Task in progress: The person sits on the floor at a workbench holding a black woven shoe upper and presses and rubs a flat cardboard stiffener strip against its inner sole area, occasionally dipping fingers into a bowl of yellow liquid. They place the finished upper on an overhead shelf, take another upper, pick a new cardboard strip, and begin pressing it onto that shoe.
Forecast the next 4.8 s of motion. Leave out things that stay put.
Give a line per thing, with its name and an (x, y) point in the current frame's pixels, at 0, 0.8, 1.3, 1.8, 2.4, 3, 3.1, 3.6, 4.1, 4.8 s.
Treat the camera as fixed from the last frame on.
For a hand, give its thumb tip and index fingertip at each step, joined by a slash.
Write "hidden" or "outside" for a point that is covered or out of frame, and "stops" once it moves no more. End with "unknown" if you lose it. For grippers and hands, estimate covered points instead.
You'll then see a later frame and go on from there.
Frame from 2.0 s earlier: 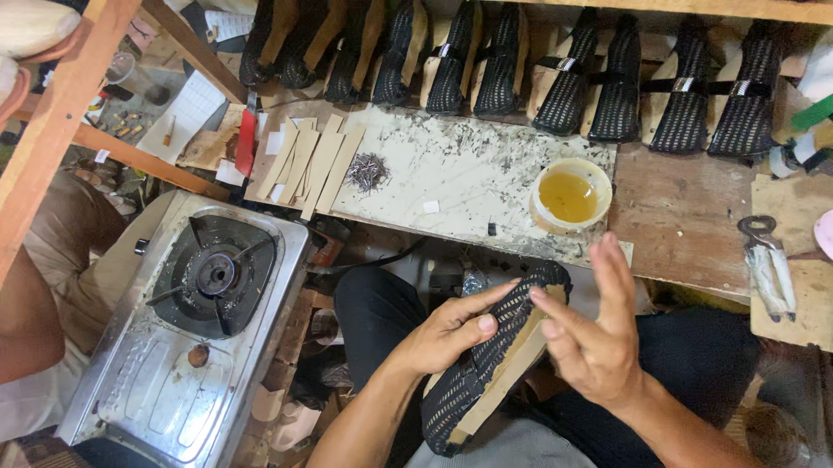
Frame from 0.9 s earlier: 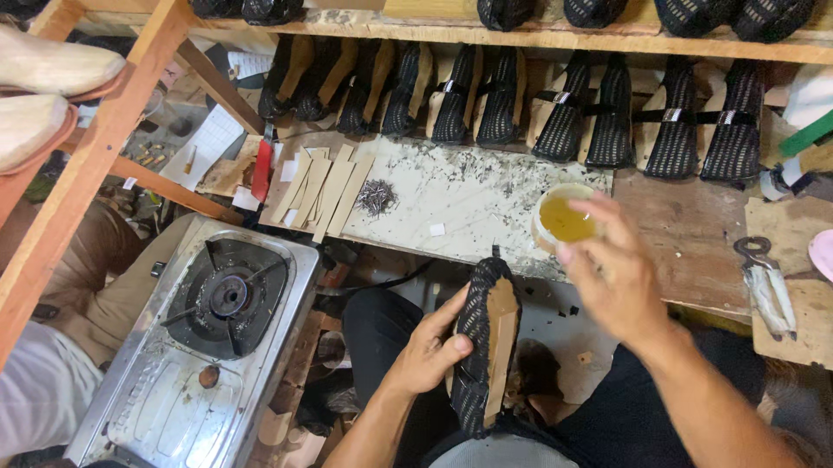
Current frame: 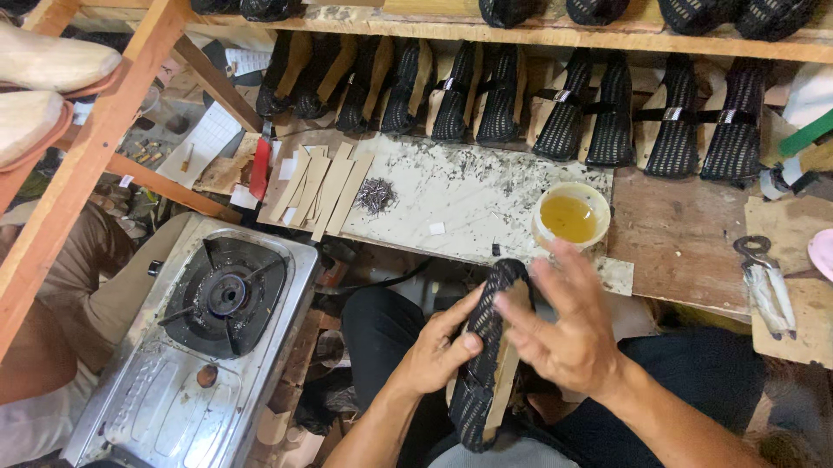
black woven shoe with cardboard strip on sole: (488, 354) (458, 322) (469, 313) (486, 315) (464, 314) (493, 293) (497, 293) (505, 304) (508, 308) (500, 299)
left hand: (478, 338)/(488, 285) (425, 299)/(457, 284) (444, 314)/(446, 274) (463, 315)/(461, 275) (437, 321)/(446, 279) (471, 308)/(466, 263) (476, 309)/(471, 262) (483, 302)/(489, 269) (483, 297)/(497, 271) (477, 291)/(490, 265)
right hand: (512, 327)/(499, 303) (541, 251)/(560, 217) (509, 357)/(499, 337) (490, 388)/(477, 359) (543, 249)/(566, 222) (499, 405)/(479, 364) (503, 390)/(485, 351) (507, 405)/(490, 376) (503, 407)/(486, 378) (512, 413)/(499, 382)

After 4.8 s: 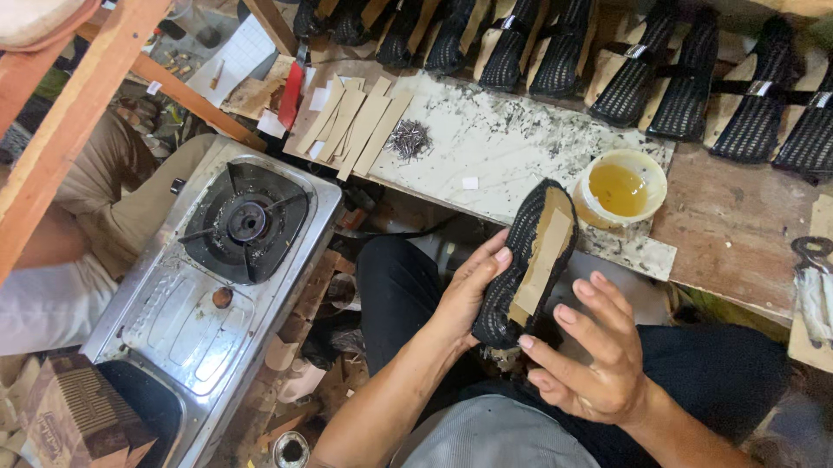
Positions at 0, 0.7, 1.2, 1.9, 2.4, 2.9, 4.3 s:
black woven shoe with cardboard strip on sole: (526, 265) (539, 274) (472, 266) (484, 303) (508, 309) (516, 310) (499, 309)
left hand: (504, 253)/(520, 229) (507, 289)/(509, 235) (433, 246)/(479, 227) (458, 285)/(481, 248) (487, 291)/(508, 255) (492, 302)/(511, 257) (473, 302)/(495, 257)
right hand: (525, 377)/(517, 346) (557, 332)/(547, 302) (543, 338)/(600, 262) (592, 216)/(606, 225) (538, 291)/(544, 245) (559, 279)/(554, 254) (558, 271)/(553, 242)

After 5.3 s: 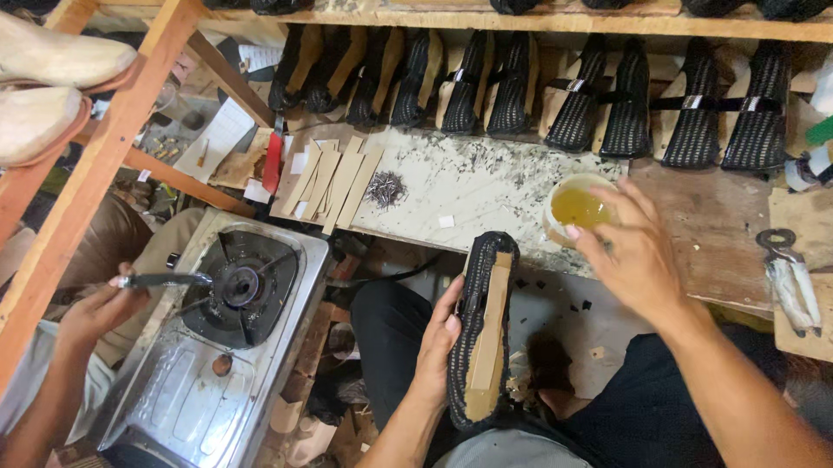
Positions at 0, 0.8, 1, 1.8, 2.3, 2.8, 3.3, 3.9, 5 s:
black woven shoe with cardboard strip on sole: (482, 330) (504, 327) (500, 323) (486, 316) (511, 316) (514, 324) (499, 319) (502, 310) (521, 314)
left hand: (454, 316)/(466, 279) (477, 313)/(485, 274) (471, 306)/(480, 271) (452, 306)/(469, 269) (477, 307)/(493, 270) (484, 307)/(501, 277) (467, 299)/(492, 270) (467, 292)/(493, 264) (489, 292)/(511, 271)
right hand: (567, 244)/(583, 248) (518, 340)/(509, 308) (502, 373)/(491, 345) (554, 286)/(554, 289) (504, 390)/(488, 346) (510, 393)/(496, 363) (558, 267)/(567, 244) (563, 283)/(561, 285) (507, 399)/(487, 373)

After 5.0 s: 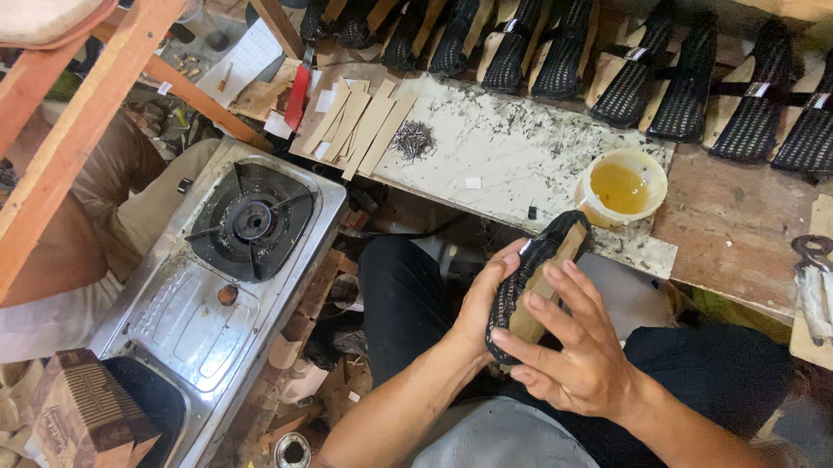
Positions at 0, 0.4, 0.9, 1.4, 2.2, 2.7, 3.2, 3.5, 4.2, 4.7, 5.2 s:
black woven shoe with cardboard strip on sole: (535, 286) (535, 290) (536, 282) (531, 282) (533, 281) (537, 278) (544, 292) (539, 297) (492, 245) (457, 295) (494, 312)
left hand: (507, 259)/(531, 243) (501, 257)/(533, 245) (499, 248)/(538, 253) (495, 247)/(532, 243) (500, 252)/(525, 232) (510, 275)/(519, 229) (505, 316)/(525, 246) (498, 330)/(521, 256) (466, 289)/(469, 240) (425, 268)/(457, 250) (471, 287)/(499, 257)
right hand: (515, 363)/(499, 334) (516, 371)/(501, 340) (513, 368)/(504, 345) (513, 376)/(503, 345) (528, 390)/(521, 360) (526, 389)/(516, 353) (548, 359)/(534, 325) (555, 338)/(544, 306) (548, 317)/(597, 235) (582, 221)/(614, 194) (553, 285)/(535, 256)

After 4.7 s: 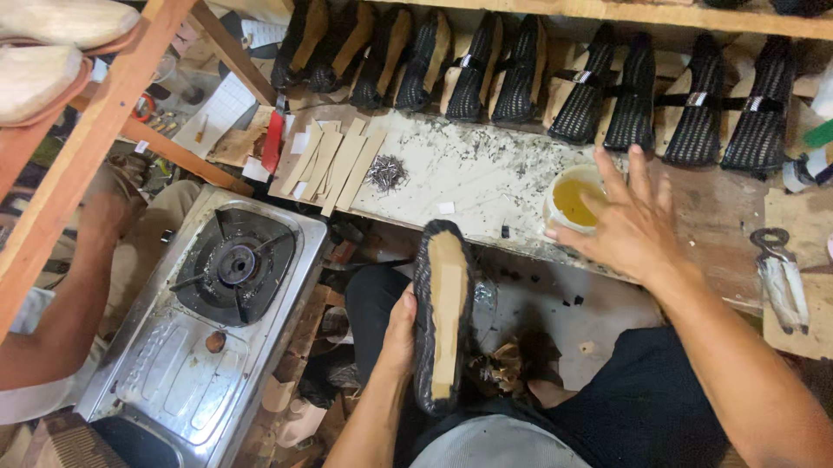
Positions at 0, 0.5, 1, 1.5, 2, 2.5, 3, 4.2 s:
black woven shoe with cardboard strip on sole: (442, 319) (479, 333) (450, 309) (482, 326) (489, 324) (480, 319) (479, 328) (513, 298)
left hand: (408, 296)/(440, 274) (453, 311)/(479, 278) (420, 296)/(463, 295) (449, 315)/(479, 283) (464, 317)/(483, 280) (457, 316)/(472, 278) (445, 319)/(480, 285) (448, 330)/(471, 311)
right hand: (554, 235)/(582, 206) (528, 302)/(509, 275) (550, 229)/(569, 198) (558, 287)/(533, 282) (518, 313)/(506, 286) (532, 279)/(535, 264) (551, 274)/(530, 259) (609, 271)/(576, 236)

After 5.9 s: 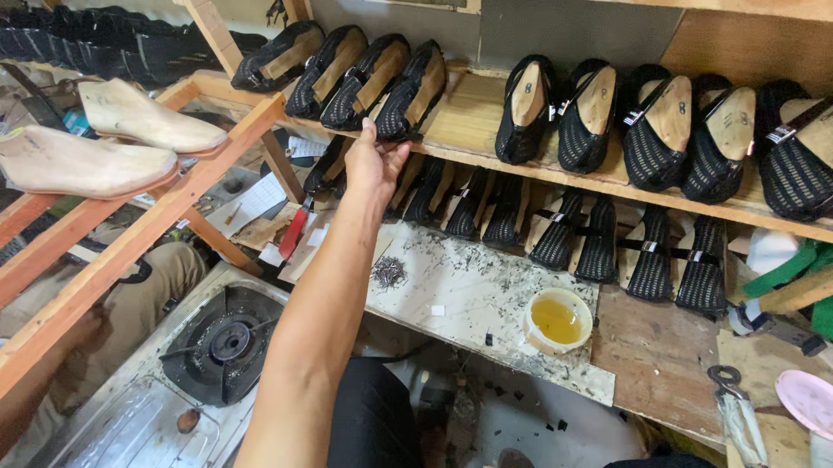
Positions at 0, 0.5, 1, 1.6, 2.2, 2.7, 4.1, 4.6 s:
black woven shoe on wooden last: (525, 108) (525, 108) (502, 99) (514, 375) (487, 394) (481, 384) (471, 414) (464, 402)
left hand: (363, 97)/(394, 106) (437, 129)/(437, 153) (481, 93)/(488, 94) (456, 392)/(477, 376) (473, 398)/(476, 376) (465, 380)/(472, 363) (443, 397)/(471, 371) (426, 394)/(464, 373)

